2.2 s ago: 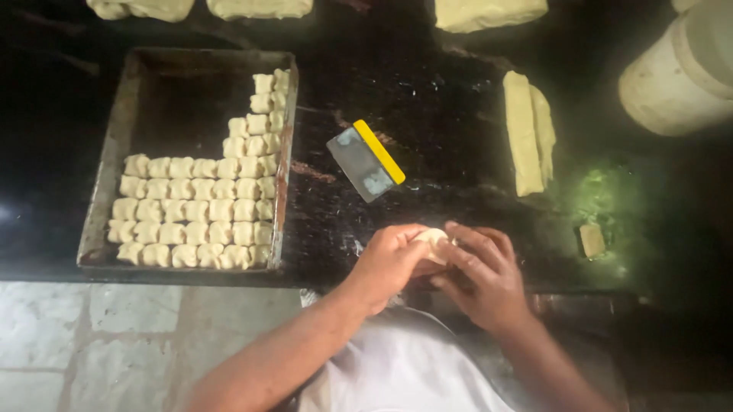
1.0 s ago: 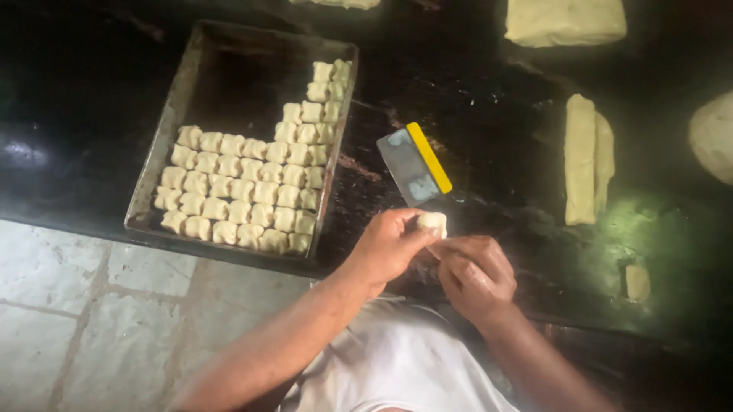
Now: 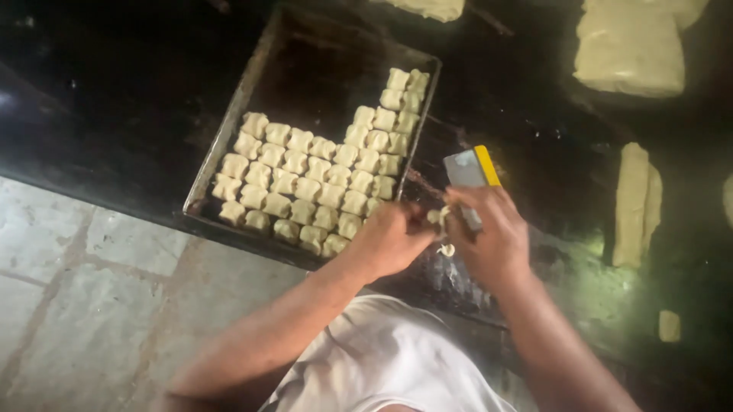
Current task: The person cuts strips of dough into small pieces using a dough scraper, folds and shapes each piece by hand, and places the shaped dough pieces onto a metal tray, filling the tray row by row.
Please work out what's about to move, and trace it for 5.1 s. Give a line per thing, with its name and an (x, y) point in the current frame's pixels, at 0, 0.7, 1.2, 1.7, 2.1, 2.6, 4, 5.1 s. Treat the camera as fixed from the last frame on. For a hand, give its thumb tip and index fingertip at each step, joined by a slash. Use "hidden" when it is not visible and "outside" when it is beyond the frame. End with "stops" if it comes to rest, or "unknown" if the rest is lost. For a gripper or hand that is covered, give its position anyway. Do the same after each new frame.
long dough strip: (630, 206) (630, 206) (630, 206) (630, 206) (630, 206) (630, 206) (632, 327) (564, 310)
small dough offcut: (669, 326) (669, 326) (669, 326) (669, 326) (669, 326) (639, 341) (559, 181) (559, 181)
dough piece: (440, 219) (367, 91) (364, 90) (347, 91) stops
left hand: (435, 231)/(429, 226) (277, 202)/(282, 177) (267, 205)/(267, 185) (293, 196)/(295, 192) (341, 205)/(342, 195) (461, 272)/(465, 258) (557, 323)/(564, 284) (505, 279)/(506, 273)
right hand: (453, 217)/(452, 198) (388, 77)/(384, 69) (372, 92)/(370, 79) (379, 77)/(382, 72) (548, 231)/(541, 215) (634, 355)/(642, 354) (672, 339)/(681, 319) (621, 331)/(620, 317)

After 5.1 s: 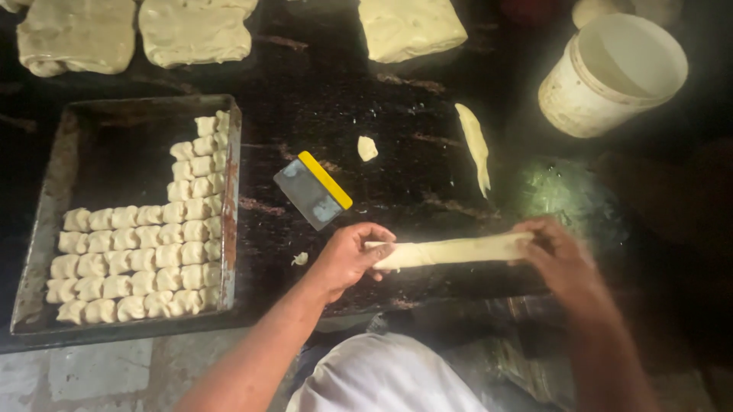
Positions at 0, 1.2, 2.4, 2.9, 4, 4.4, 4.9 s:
dough scraper with yellow handle: (313, 190) (313, 190) (313, 190) (313, 190) (355, 169) (353, 155) (375, 252)
long dough strip: (451, 251) (479, 225) (418, 226) (389, 237) (314, 241) stops
left hand: (391, 247)/(393, 242) (431, 253)/(429, 237) (379, 252)/(380, 248) (355, 267)/(356, 261) (250, 276)/(241, 256) (266, 271)/(258, 249) (250, 272)/(244, 260)
right hand: (518, 246)/(515, 234) (503, 236)/(506, 214) (395, 263)/(397, 239) (355, 289)/(356, 259) (357, 201)/(374, 151) (341, 184)/(370, 132) (383, 260)/(399, 225)

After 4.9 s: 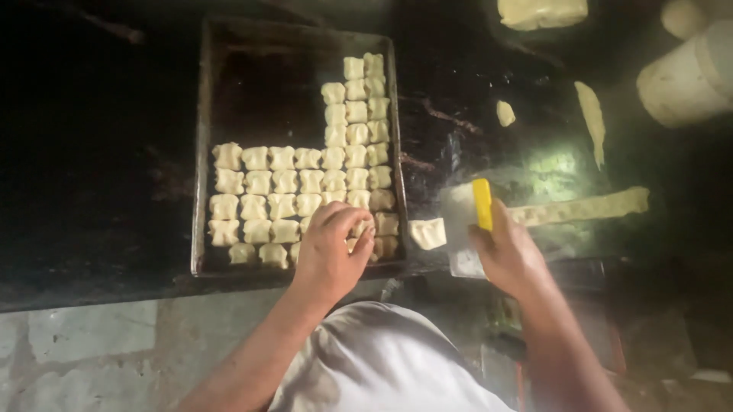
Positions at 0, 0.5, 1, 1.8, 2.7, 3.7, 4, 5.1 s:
dough scraper with yellow handle: (470, 225) (508, 229) (591, 205) (626, 200) (547, 133) stops
dough piece: (427, 233) (427, 233) (427, 233) (427, 233) (472, 267) (449, 222) (466, 223) (445, 209)
left hand: (370, 230)/(367, 217) (387, 226)/(386, 213) (392, 225)/(394, 210) (393, 236)/(391, 215) (465, 269)/(457, 255) (436, 213)/(441, 200) (467, 235)/(448, 232) (455, 212)/(451, 198)
right hand: (475, 234)/(493, 203) (508, 231)/(520, 212) (579, 211)/(592, 198) (631, 202)/(644, 200) (495, 267)/(482, 248) (454, 240)/(448, 225) (472, 218)/(462, 201) (480, 247)/(486, 239)

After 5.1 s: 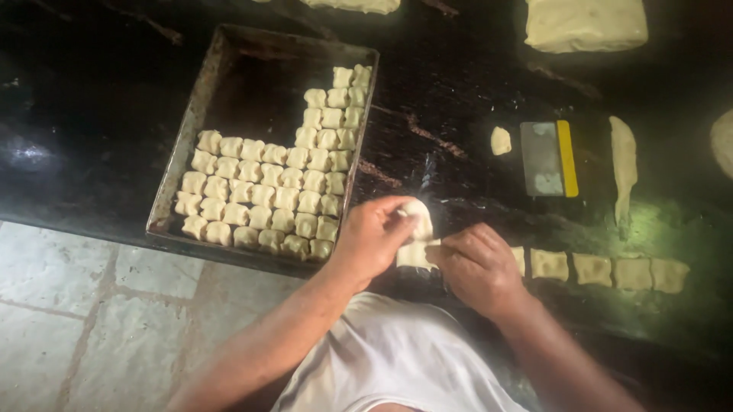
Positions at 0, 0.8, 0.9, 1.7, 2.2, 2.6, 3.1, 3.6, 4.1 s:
dough piece: (416, 219) (418, 213) (418, 210) (416, 191) (347, 46) (339, 72) stops
dough piece: (415, 255) (415, 255) (415, 255) (415, 255) (415, 255) (415, 255) (415, 255) (422, 239) (392, 219)
left hand: (417, 221)/(421, 207) (410, 210)/(419, 205) (413, 210)/(422, 208) (310, 194)/(311, 165) (233, 216)/(232, 196) (192, 224)/(189, 211) (209, 217)/(207, 200) (369, 228)/(373, 205) (390, 224)/(395, 215)
right hand: (435, 260)/(437, 251) (424, 241)/(425, 218) (421, 240)/(416, 231) (420, 178)/(420, 173) (337, 57)/(339, 36) (342, 58)/(338, 51) (400, 82)/(405, 75) (446, 250)/(448, 245) (515, 148)/(520, 126)

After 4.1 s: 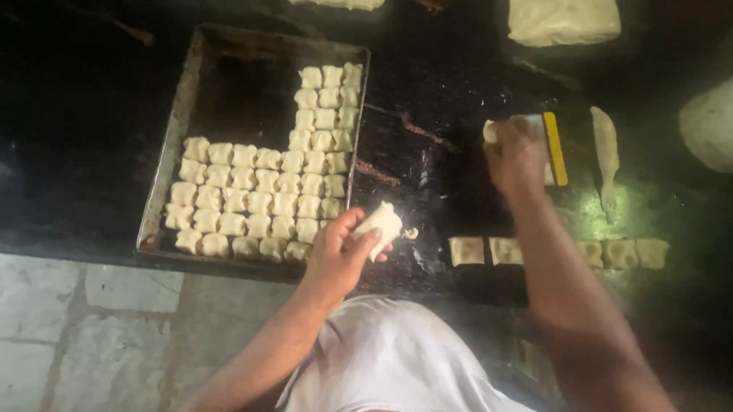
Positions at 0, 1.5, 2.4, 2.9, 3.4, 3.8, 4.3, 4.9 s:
dough piece: (379, 227) (420, 235) (438, 229) (421, 230) (408, 219) (384, 181) (234, 128) (243, 136)
left hand: (377, 231)/(381, 221) (414, 211)/(424, 215) (431, 247)/(398, 167) (420, 236)/(431, 225) (403, 232)/(382, 173) (289, 213)/(289, 183) (215, 196)/(204, 170) (269, 139)/(268, 128)
right hand: (495, 146)/(498, 124) (426, 256)/(435, 233) (449, 228)/(442, 220) (423, 256)/(433, 239) (427, 219)/(424, 208) (395, 176)/(406, 154) (285, 145)/(285, 110) (352, 189)/(346, 174)

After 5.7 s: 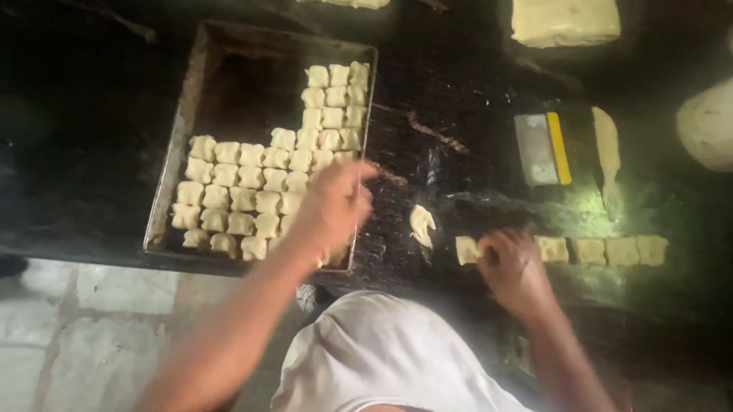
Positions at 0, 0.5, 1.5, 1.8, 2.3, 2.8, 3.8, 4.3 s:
dough piece: (468, 250) (413, 215) (444, 231) (446, 238) (453, 231) (406, 224) (283, 133) (296, 126)
left hand: (366, 193)/(373, 174) (417, 227)/(410, 229) (455, 249)/(456, 239) (438, 227)/(459, 231) (447, 247)/(432, 234) (409, 229)/(416, 218) (256, 159)/(250, 142) (290, 117)/(293, 116)
right hand: (481, 260)/(485, 247) (421, 266)/(421, 248) (456, 229)/(456, 212) (443, 265)/(451, 239) (458, 232)/(457, 220) (421, 255)/(424, 244) (331, 120)/(317, 107) (492, 213)/(488, 202)

